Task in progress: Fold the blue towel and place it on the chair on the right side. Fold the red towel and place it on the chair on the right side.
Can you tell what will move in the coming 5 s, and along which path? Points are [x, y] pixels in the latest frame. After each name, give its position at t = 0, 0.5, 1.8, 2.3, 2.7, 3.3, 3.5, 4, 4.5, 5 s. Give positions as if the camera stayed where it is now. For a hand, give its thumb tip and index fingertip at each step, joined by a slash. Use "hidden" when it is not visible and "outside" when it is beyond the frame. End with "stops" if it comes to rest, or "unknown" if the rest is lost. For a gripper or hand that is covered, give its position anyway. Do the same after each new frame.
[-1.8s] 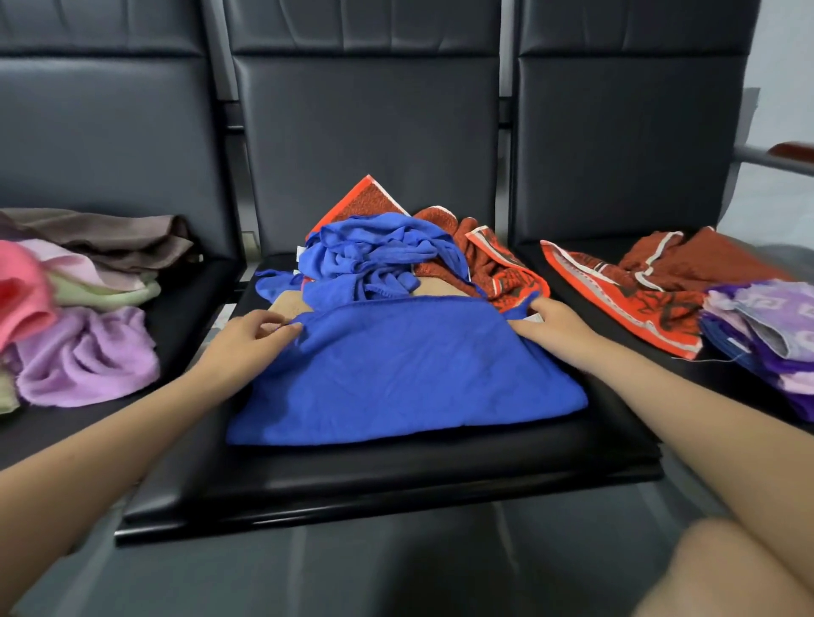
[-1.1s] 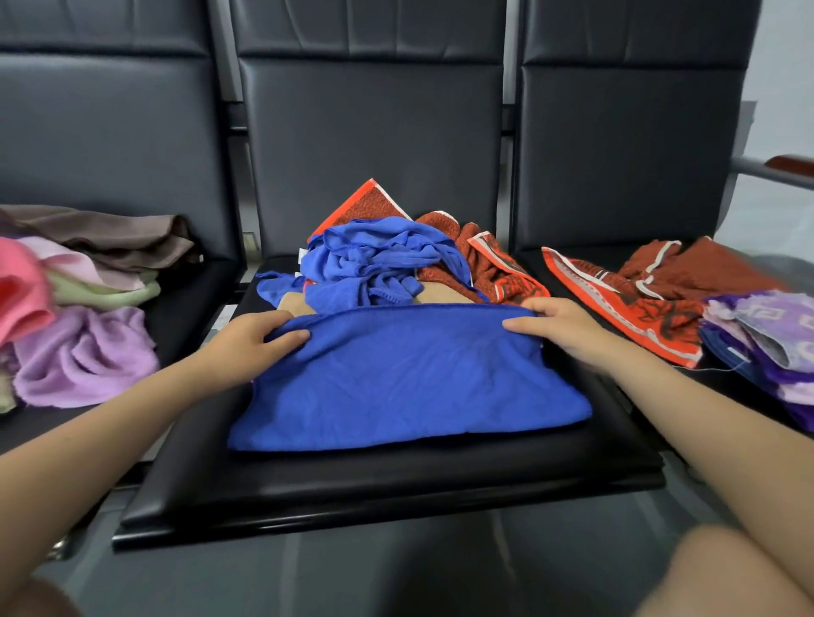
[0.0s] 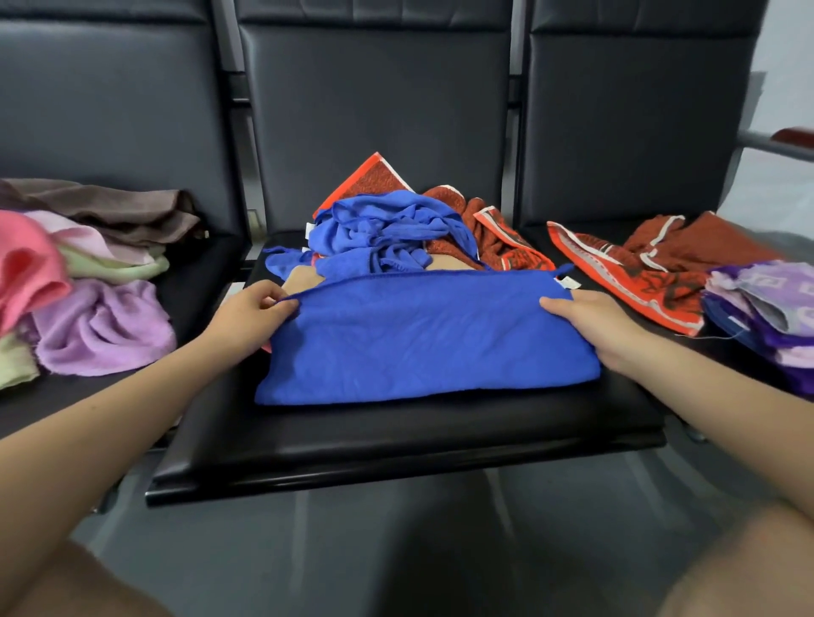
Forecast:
blue towel: [426, 336] [405, 332] [347, 342] [394, 320] [610, 274] outside outside outside [811, 264] [775, 248]
red towel with leaf pattern: [661, 263] [661, 263] [661, 263] [661, 263] [661, 263] [661, 263] [661, 263] [698, 257] [631, 227] [604, 240]
stack of folded purple towels: [767, 318] [767, 318] [767, 318] [767, 318] [767, 318] [767, 318] [767, 318] [790, 371] [743, 316] [762, 293]
left hand: [296, 300]/[289, 309] [279, 286]/[279, 283] [303, 328]/[266, 300] [354, 253]/[346, 274] [564, 251]/[557, 241] [675, 281]/[686, 293] [647, 285]/[645, 293] [683, 291]/[655, 289] [565, 177]/[578, 188] [525, 204]/[545, 216]
right hand: [537, 298]/[534, 299] [521, 240]/[515, 242] [381, 321]/[404, 329] [431, 290]/[418, 284] [681, 222]/[677, 226] [805, 330]/[796, 288] [800, 319]/outside outside [764, 282]/[788, 254] [652, 236]/[607, 286]

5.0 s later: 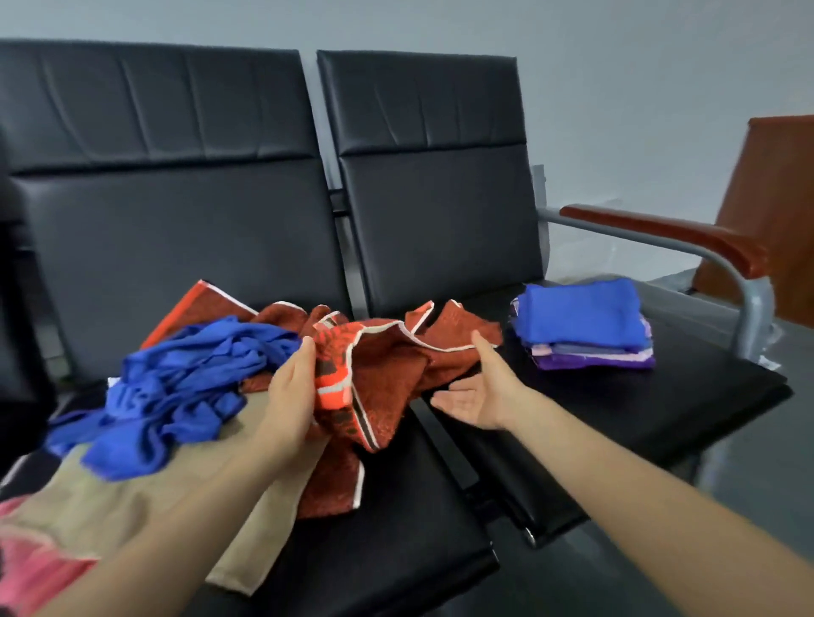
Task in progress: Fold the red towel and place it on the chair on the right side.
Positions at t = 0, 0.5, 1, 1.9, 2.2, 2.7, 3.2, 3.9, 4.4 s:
red towel with leaf pattern: [394, 363] [279, 407] outside outside outside [1, 577] [81, 546] [20, 465] [101, 500]
left hand: [316, 336]/[346, 341] [248, 362]/[282, 385] [44, 326]/[143, 339] outside [54, 480]/[50, 455] [79, 375]/[94, 391] [58, 457]/[68, 463] outside [68, 423]/[68, 444]
right hand: [461, 333]/[439, 385] [339, 300]/[341, 311] [116, 291]/[152, 324] [286, 452]/[263, 450] [265, 439]/[281, 458] [217, 376]/[216, 371] [322, 381]/[306, 404] [273, 267]/[263, 271] [296, 372]/[297, 370]

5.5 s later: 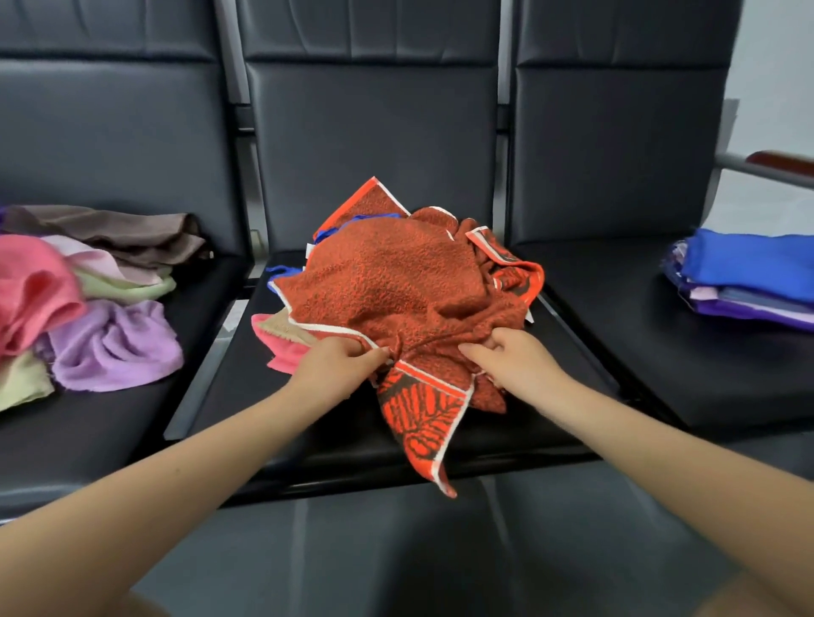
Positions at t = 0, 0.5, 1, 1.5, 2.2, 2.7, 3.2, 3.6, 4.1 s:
red towel with leaf pattern: [404, 305] [418, 282] [408, 293] [405, 292] [410, 305] [408, 287] [419, 292] [412, 297] [392, 298]
left hand: [385, 345]/[364, 372] [292, 224]/[313, 233] [350, 257]/[348, 282] [371, 292]/[368, 315] [327, 290]/[324, 288] [389, 366]/[399, 340] [342, 281]/[336, 287] [336, 266]/[335, 272] [317, 266]/[323, 274]
right hand: [458, 345]/[482, 362] [514, 246]/[513, 260] [491, 292]/[496, 315] [445, 378]/[452, 375] [495, 306]/[528, 327] [526, 234]/[509, 253] [505, 267]/[499, 279] [506, 256]/[498, 261] [456, 264]/[454, 265]

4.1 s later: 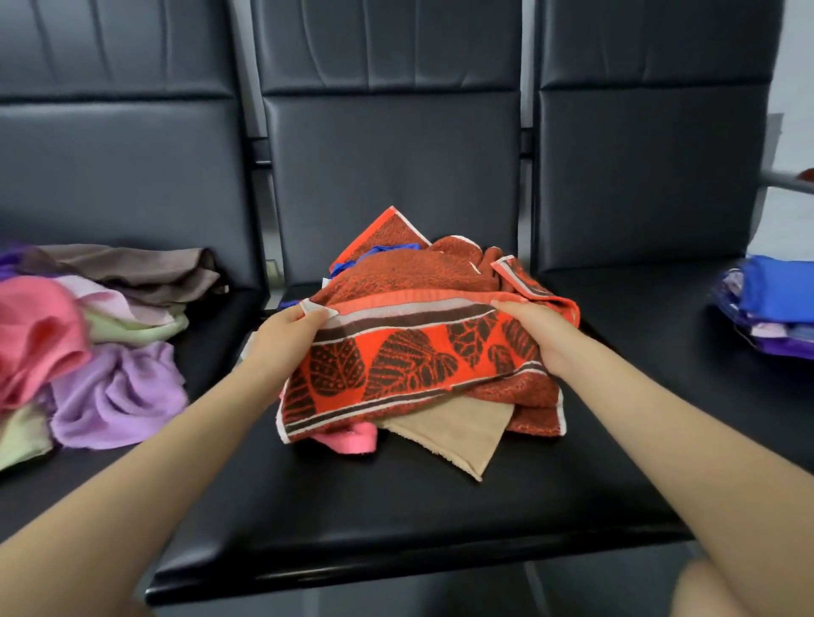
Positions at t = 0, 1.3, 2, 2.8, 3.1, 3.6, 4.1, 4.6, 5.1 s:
red towel with leaf pattern: [413, 341] [452, 429] [437, 392] [442, 399] [440, 401] [445, 377] [476, 200] [419, 383] [423, 380]
left hand: [332, 308]/[339, 316] [355, 381]/[368, 399] [327, 261]/[339, 285] [356, 261]/[358, 284] [358, 278]/[353, 300] [332, 237]/[325, 259] outside [258, 130]/[269, 156] [320, 230]/[303, 247]
right hand: [484, 302]/[481, 303] [567, 395]/[579, 410] [506, 267]/[502, 271] [529, 289]/[522, 288] [507, 307]/[502, 312] [573, 249]/[556, 264] outside [626, 139]/[630, 158] [517, 225]/[518, 236]

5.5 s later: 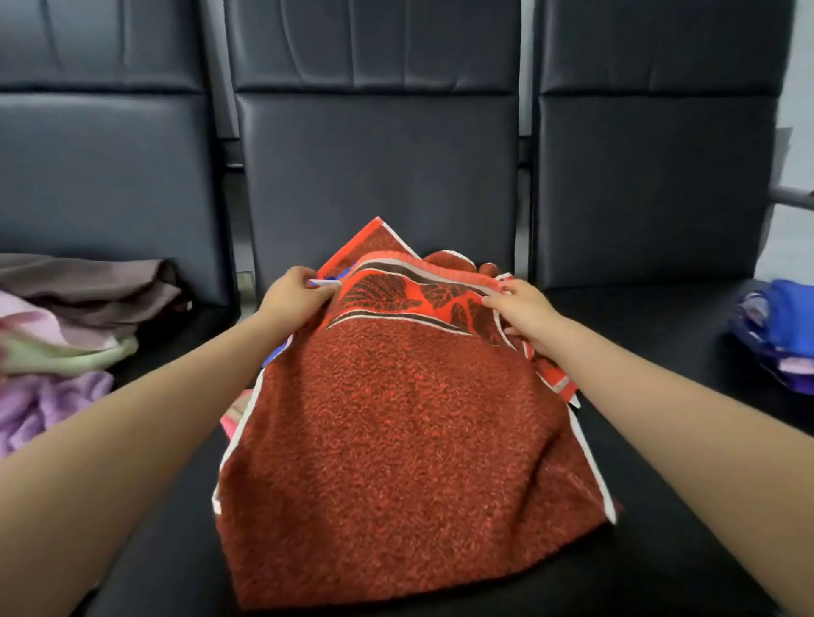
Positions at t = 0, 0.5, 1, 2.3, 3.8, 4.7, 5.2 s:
red towel with leaf pattern: [410, 426] [412, 432] [415, 430] [412, 441] [407, 441] [422, 455] [419, 584]
left hand: [338, 283]/[318, 279] [353, 318]/[359, 311] [312, 481]/[306, 463] [278, 469]/[260, 486] [318, 590]/[309, 556] [231, 557]/[243, 537] outside
right hand: [482, 297]/[480, 295] [544, 373]/[550, 390] [577, 503]/[599, 511] [393, 599]/[393, 560] [399, 585]/[402, 557] [618, 487]/[619, 486] [598, 570]/[622, 609]

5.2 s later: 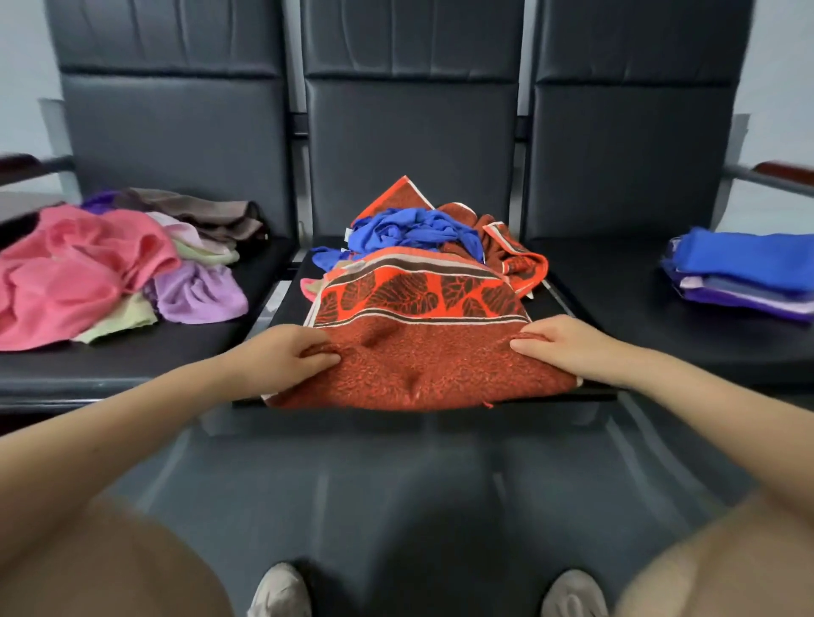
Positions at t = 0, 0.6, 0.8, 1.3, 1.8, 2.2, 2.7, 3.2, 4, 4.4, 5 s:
red towel with leaf pattern: [420, 337] [416, 303] [417, 301] [415, 310] [417, 301] [445, 290] [426, 302] [428, 310] [403, 293] [394, 307] [536, 276]
left hand: [337, 354]/[324, 364] [331, 247]/[334, 247] [333, 247]/[338, 250] [329, 271]/[317, 271] [334, 280]/[334, 293] [350, 246]/[359, 254] [344, 261]/[346, 264] [396, 254]/[391, 270] [377, 237]/[379, 248] [355, 280]/[354, 298] [505, 269]/[495, 246]
right hand: [510, 341]/[520, 360] [511, 247]/[508, 252] [507, 244]/[505, 250] [494, 272]/[503, 282] [498, 284]/[498, 285] [540, 262]/[540, 259] [462, 251]/[456, 254] [474, 267]/[469, 260] [438, 276]/[451, 281] [418, 298]/[422, 304] [561, 259]/[561, 256]

